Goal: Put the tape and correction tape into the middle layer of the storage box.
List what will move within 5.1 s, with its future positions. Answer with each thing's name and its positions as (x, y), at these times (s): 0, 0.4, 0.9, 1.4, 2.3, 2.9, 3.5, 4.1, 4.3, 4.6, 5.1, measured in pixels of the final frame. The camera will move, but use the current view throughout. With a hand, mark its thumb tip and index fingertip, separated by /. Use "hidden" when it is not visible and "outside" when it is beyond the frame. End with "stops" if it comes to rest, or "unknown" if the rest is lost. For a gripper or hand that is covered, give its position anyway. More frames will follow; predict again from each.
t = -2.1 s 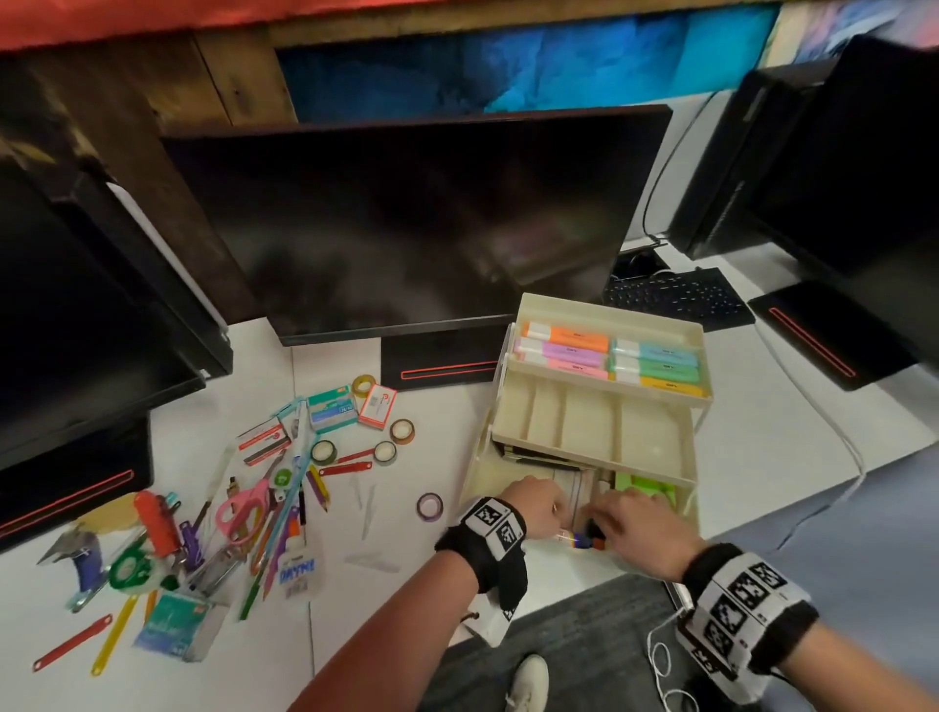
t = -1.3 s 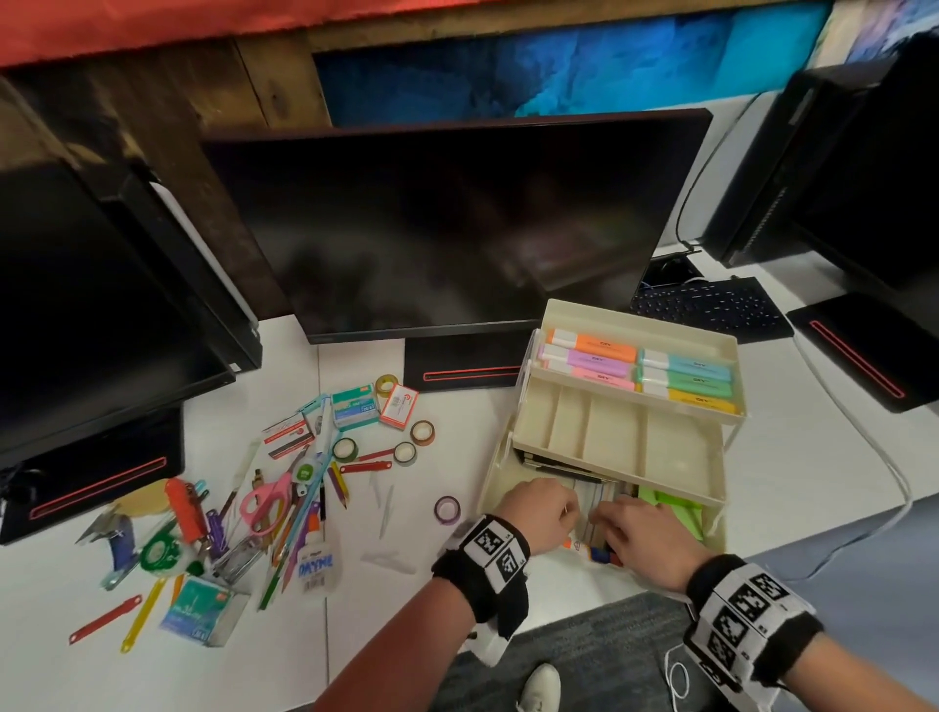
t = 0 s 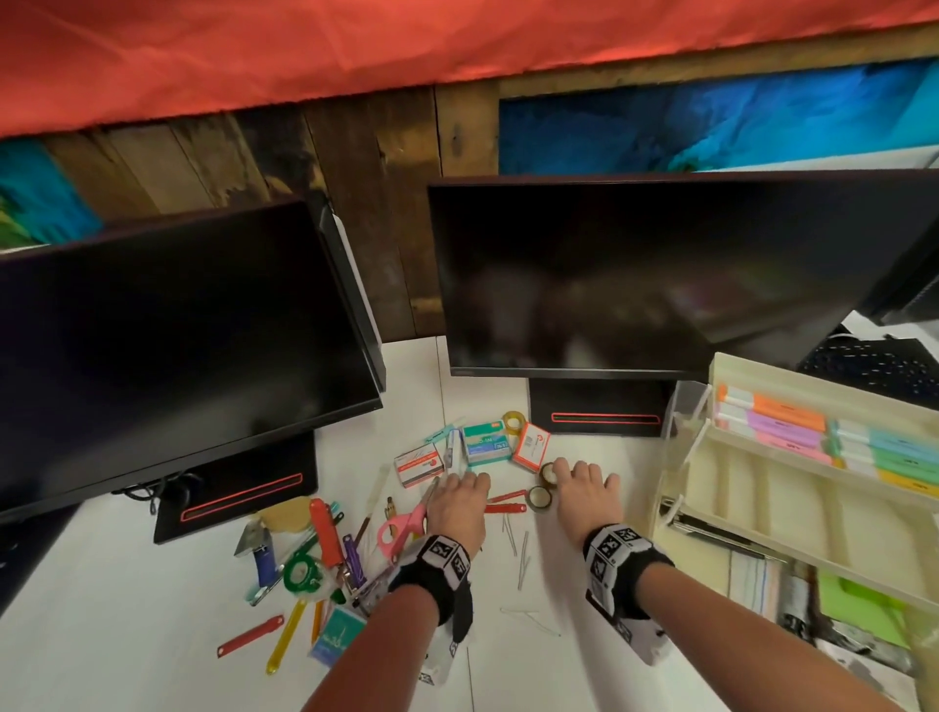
orange-brown tape roll: (550, 474) (554, 489) (566, 488) (562, 492) (569, 543) (884, 530) hidden hidden hidden hidden hidden
dark green tape roll: (538, 498) (538, 502) (573, 489) (572, 492) (583, 543) hidden hidden hidden hidden (905, 553) (905, 532)
green tape roll: hidden hidden hidden hidden (478, 494) (675, 501) (877, 509) hidden hidden hidden hidden
left hand: (471, 506)/(485, 479) (471, 505)/(489, 484) (537, 545)/(545, 531) (528, 525)/(529, 507) (482, 501)/(471, 505) (867, 558)/(861, 532) (885, 558)/(884, 540) (885, 538)/(917, 518) (882, 535)/(917, 518) (874, 536)/(910, 521) (861, 578)/(880, 565)
right hand: (570, 486)/(559, 467) (576, 503)/(560, 483) (577, 500)/(569, 495) (573, 509)/(568, 505) (580, 567)/(581, 566) (910, 550)/(893, 535) (912, 555)/(881, 524) outside/(907, 576) (913, 574)/(919, 586) (914, 585)/(912, 580) (913, 563)/(895, 556)

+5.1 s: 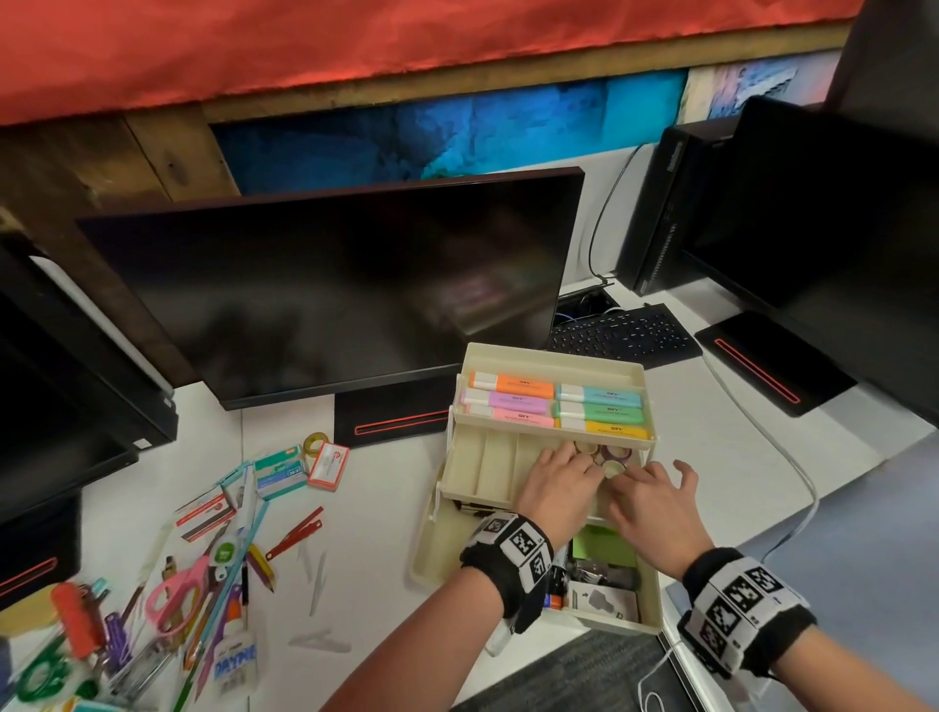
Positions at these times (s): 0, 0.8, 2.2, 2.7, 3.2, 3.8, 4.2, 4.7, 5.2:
yellow clear tape roll: (315, 443) (315, 443) (319, 455) (403, 515) (530, 527) (526, 523) (565, 505) (613, 506) (614, 505)
clear gray correction tape: (142, 671) (142, 671) (153, 660) (265, 596) (371, 536) (405, 538) (425, 516) (569, 495) (597, 487)
left hand: (584, 518)/(592, 503) (293, 562)/(303, 563) (125, 681)/(119, 649) (162, 592)/(153, 572) (371, 541)/(362, 530) (410, 542)/(404, 532) (434, 525)/(429, 514) (577, 500)/(575, 478) (604, 489)/(593, 472)
right hand: (611, 495)/(607, 491) (366, 567)/(347, 558) (304, 495)/(297, 484) (403, 540)/(383, 534) (554, 560)/(538, 556) (522, 546)/(521, 532) (564, 532)/(551, 531) (612, 515)/(613, 517) (621, 504)/(615, 508)

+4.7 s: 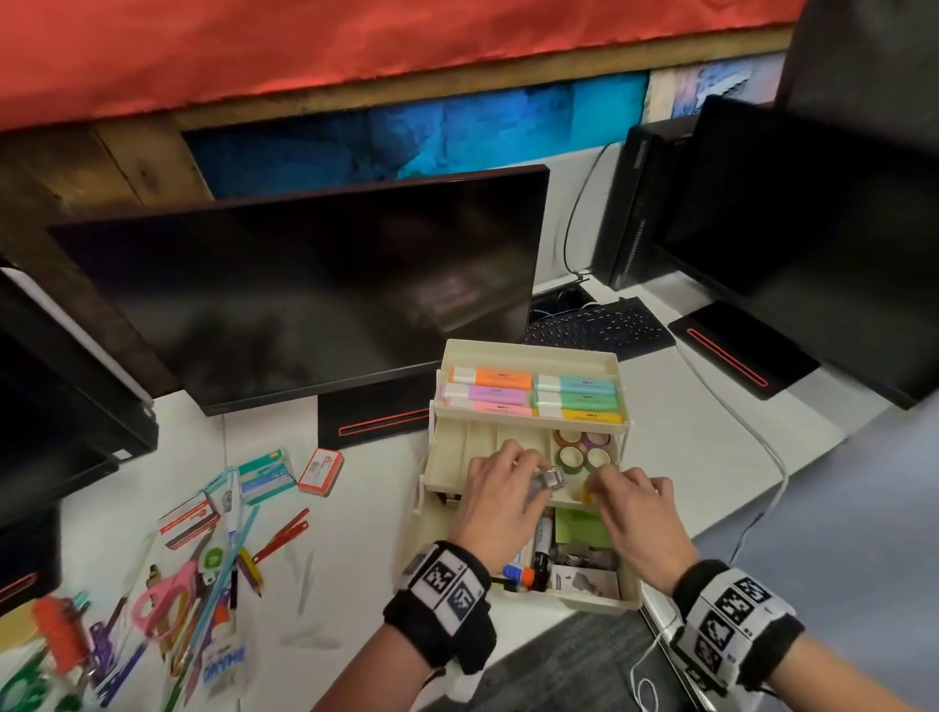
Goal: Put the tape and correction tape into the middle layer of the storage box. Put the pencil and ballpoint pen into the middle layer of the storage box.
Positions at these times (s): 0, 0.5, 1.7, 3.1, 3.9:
clear gray correction tape: (547, 480) (575, 472) (583, 474) hidden hidden
left hand: (553, 483)/(551, 462) (581, 472)/(570, 457) (595, 478)/(578, 456) (164, 647)/(162, 658) outside/(63, 677)
right hand: (589, 496)/(590, 499) (598, 487)/(593, 491) (603, 485)/(596, 485) (270, 600)/(252, 582) (244, 499)/(246, 454)

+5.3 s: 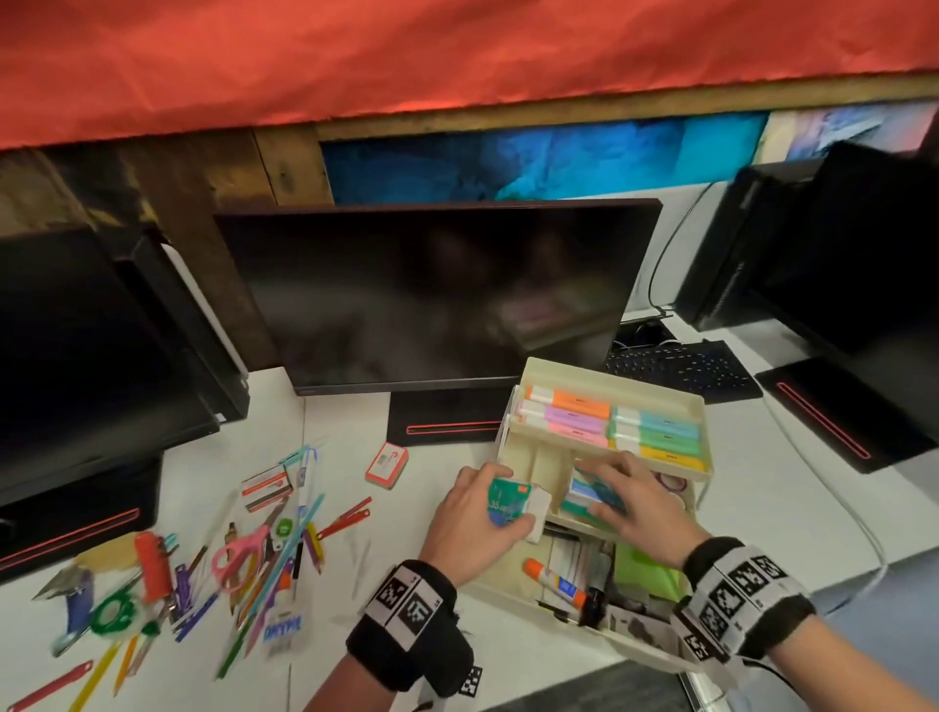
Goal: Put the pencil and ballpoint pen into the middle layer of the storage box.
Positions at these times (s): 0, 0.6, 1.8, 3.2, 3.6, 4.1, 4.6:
teal and blue striped staple box: (590, 495) (588, 487) (602, 471) (602, 471) (602, 471) hidden hidden
teal staple box: (515, 505) (565, 555) hidden (594, 483) stops
light blue pencil: (293, 540) (293, 540) (293, 540) (293, 540) (293, 540) (294, 527) (314, 509)
left hand: (532, 513)/(516, 470) (571, 572)/(577, 510) (626, 498)/(597, 445) (561, 504)/(552, 463) (306, 568)/(312, 572) (162, 600)/(164, 609) (157, 590)/(159, 599)
right hand: (588, 506)/(574, 463) (596, 534)/(584, 519) (643, 519)/(625, 497) (572, 555)/(566, 511) (414, 616)/(390, 607) (268, 578)/(249, 573) (274, 554)/(257, 534)

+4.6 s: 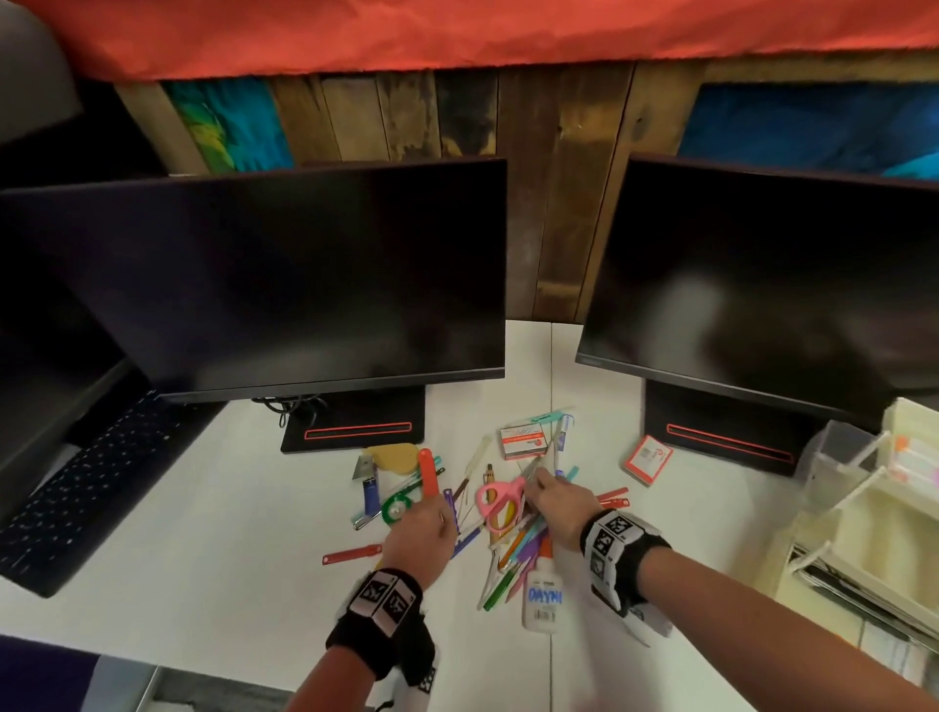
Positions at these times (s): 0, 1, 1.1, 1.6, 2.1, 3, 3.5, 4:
light blue pencil: (565, 479) (594, 469) (613, 466) (606, 470) (533, 472) (421, 486) (508, 485) (422, 518)
gold ballpoint pen: hidden (459, 491) (456, 491) (461, 507) (360, 466) (398, 474) (411, 467) (379, 466)
teal ballpoint pen: (395, 498) (395, 498) (395, 498) (395, 498) (395, 498) (395, 498) (421, 473) (388, 459)
left hand: (450, 511)/(449, 519) (494, 517)/(474, 521) (484, 522)/(466, 522) (456, 523)/(455, 520) (374, 495)/(382, 503) (382, 496)/(385, 488) (402, 496)/(394, 485) (377, 488)/(366, 477)
right hand: (542, 514)/(523, 488) (610, 495)/(606, 494) (622, 496)/(621, 485) (614, 501)/(611, 497) (544, 497)/(536, 494) (441, 499)/(425, 480) (517, 504)/(503, 486) (449, 530)/(432, 515)

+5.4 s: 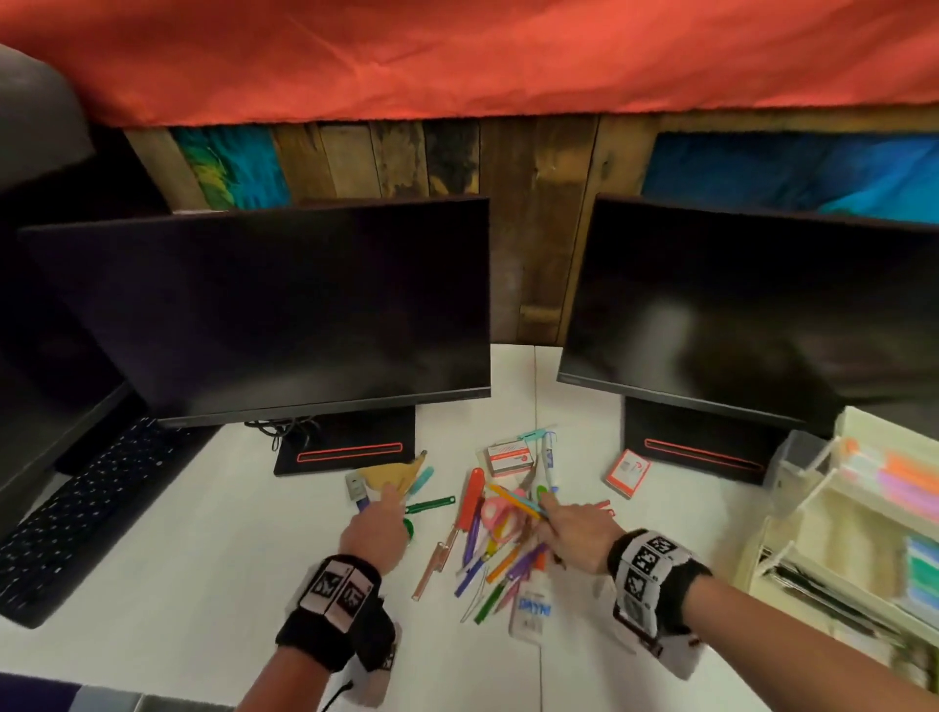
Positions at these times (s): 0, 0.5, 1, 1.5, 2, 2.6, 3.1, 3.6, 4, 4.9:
light blue pencil: (519, 498) (636, 547) (644, 573) (644, 536) outside outside outside outside outside hidden
gold ballpoint pen: (411, 476) (538, 426) (539, 433) (548, 429) (813, 407) outside outside stops
teal ballpoint pen: (420, 482) (545, 427) (546, 417) (565, 414) (878, 389) outside outside outside outside hidden
orange-yellow pencil: (514, 501) (640, 532) (646, 551) (660, 522) (938, 435) outside outside stops
left hand: (394, 516)/(392, 491) (520, 439)/(518, 427) (533, 444)/(526, 433) (543, 439)/(538, 428) (852, 416)/(824, 407) (937, 442)/outside outside (636, 501)/(644, 508) (483, 556)/(494, 557) (547, 603)/(516, 554)
right hand: (533, 523)/(532, 505) (648, 564)/(659, 583) (664, 571)/(660, 584) (683, 540)/(672, 545) outside outside outside (780, 551)/(745, 539) (633, 628)/(624, 622) (596, 534)/(595, 507)

